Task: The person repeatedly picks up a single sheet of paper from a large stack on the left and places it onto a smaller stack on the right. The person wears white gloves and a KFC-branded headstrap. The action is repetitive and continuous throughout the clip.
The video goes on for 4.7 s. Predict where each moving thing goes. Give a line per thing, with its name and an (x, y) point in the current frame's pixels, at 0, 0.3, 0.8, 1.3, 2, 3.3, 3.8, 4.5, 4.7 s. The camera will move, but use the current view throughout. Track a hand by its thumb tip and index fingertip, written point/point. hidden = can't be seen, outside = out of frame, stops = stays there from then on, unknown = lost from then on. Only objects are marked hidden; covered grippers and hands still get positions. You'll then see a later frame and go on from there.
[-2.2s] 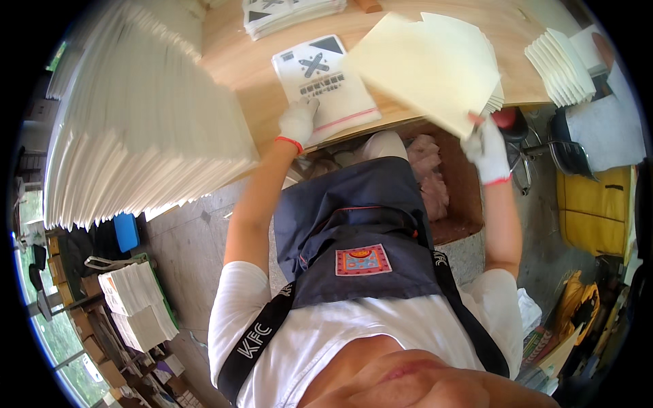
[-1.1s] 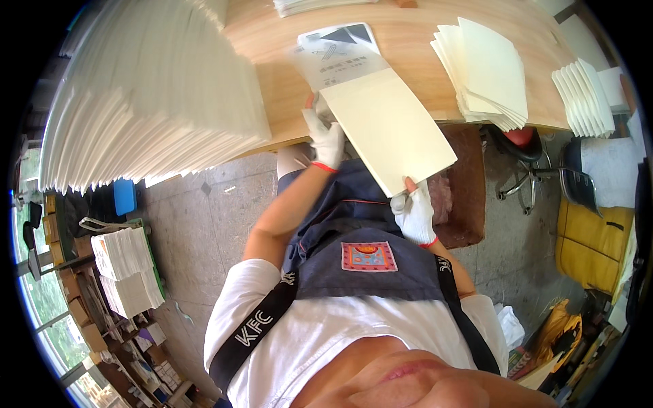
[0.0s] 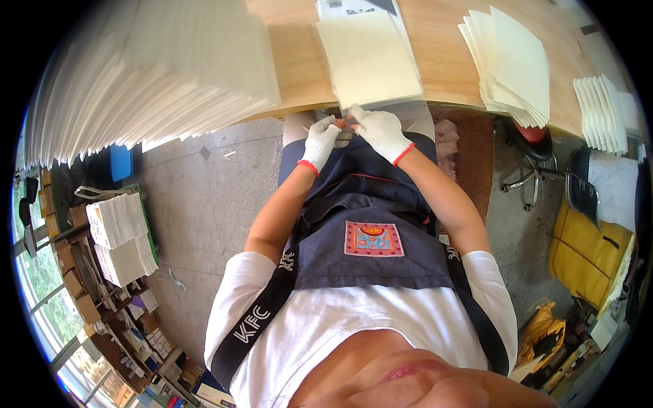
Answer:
cream paper bundle: (519, 57) (519, 57) (519, 57) (519, 57) (519, 57) (520, 81) (479, 82) (414, 111) (402, 123)
clear printed plastic bag: (357, 7) (357, 7) (357, 7) (357, 7) (357, 7) (357, 7) (357, 7) (373, 35) (372, 37)
left hand: (339, 122)/(345, 123) (333, 132)/(336, 133) (341, 123)/(334, 123) (331, 94)/(326, 101) (39, 139)/(39, 121) (308, 126)/(313, 115) (337, 78)/(344, 65) (336, 66)/(350, 57) (330, 65)/(343, 54)
right hand: (355, 125)/(356, 116) (459, 111)/(455, 112) (409, 121)/(411, 109) (404, 100)/(398, 102) unknown

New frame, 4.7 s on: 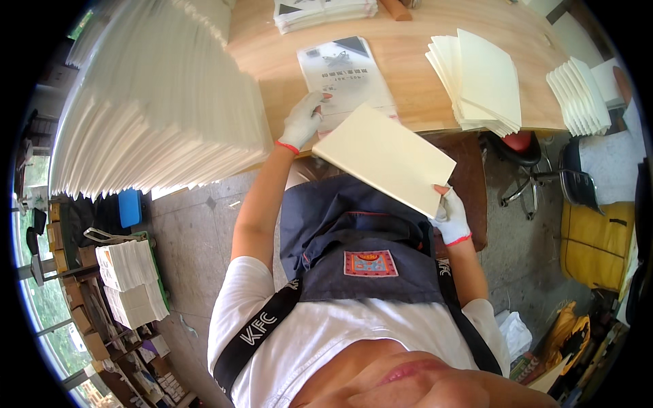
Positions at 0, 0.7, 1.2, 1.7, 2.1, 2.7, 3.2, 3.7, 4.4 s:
cream paper bundle: (386, 158) (399, 138) (379, 165) (387, 139) (392, 140) (385, 152) (378, 156) (367, 107) (356, 103)
clear printed plastic bag: (345, 84) (339, 84) (340, 87) (337, 84) (337, 85) (338, 107) (339, 104) (367, 107) (357, 105)
left hand: (316, 113)/(326, 102) (314, 122)/(324, 108) (315, 117)/(316, 115) (314, 118)/(321, 111) (321, 120)/(328, 108) (347, 145)/(322, 135) (370, 146)/(368, 139) (372, 170)/(375, 165) (332, 160)/(337, 161)
right hand: (435, 185)/(425, 174) (440, 173)/(431, 164) (430, 180)/(417, 173) (426, 172)/(422, 165) (427, 173)/(424, 160) (423, 188)/(419, 179) (415, 192)/(409, 188) (388, 149)/(380, 147) (344, 167)/(346, 163)

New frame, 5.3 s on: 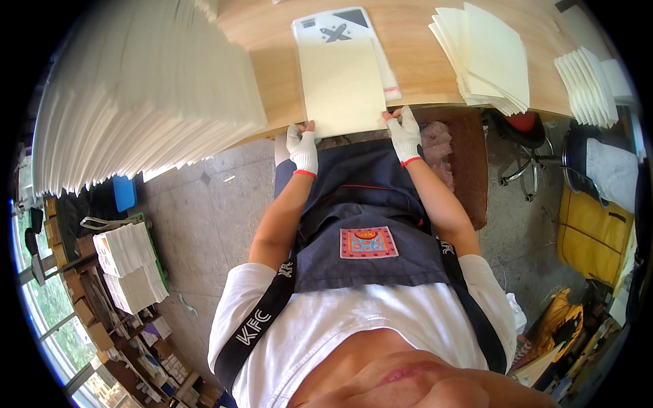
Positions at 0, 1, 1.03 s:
right hand: (388, 113)/(393, 119) (97, 27)/(121, 32) (107, 25)/(129, 31)

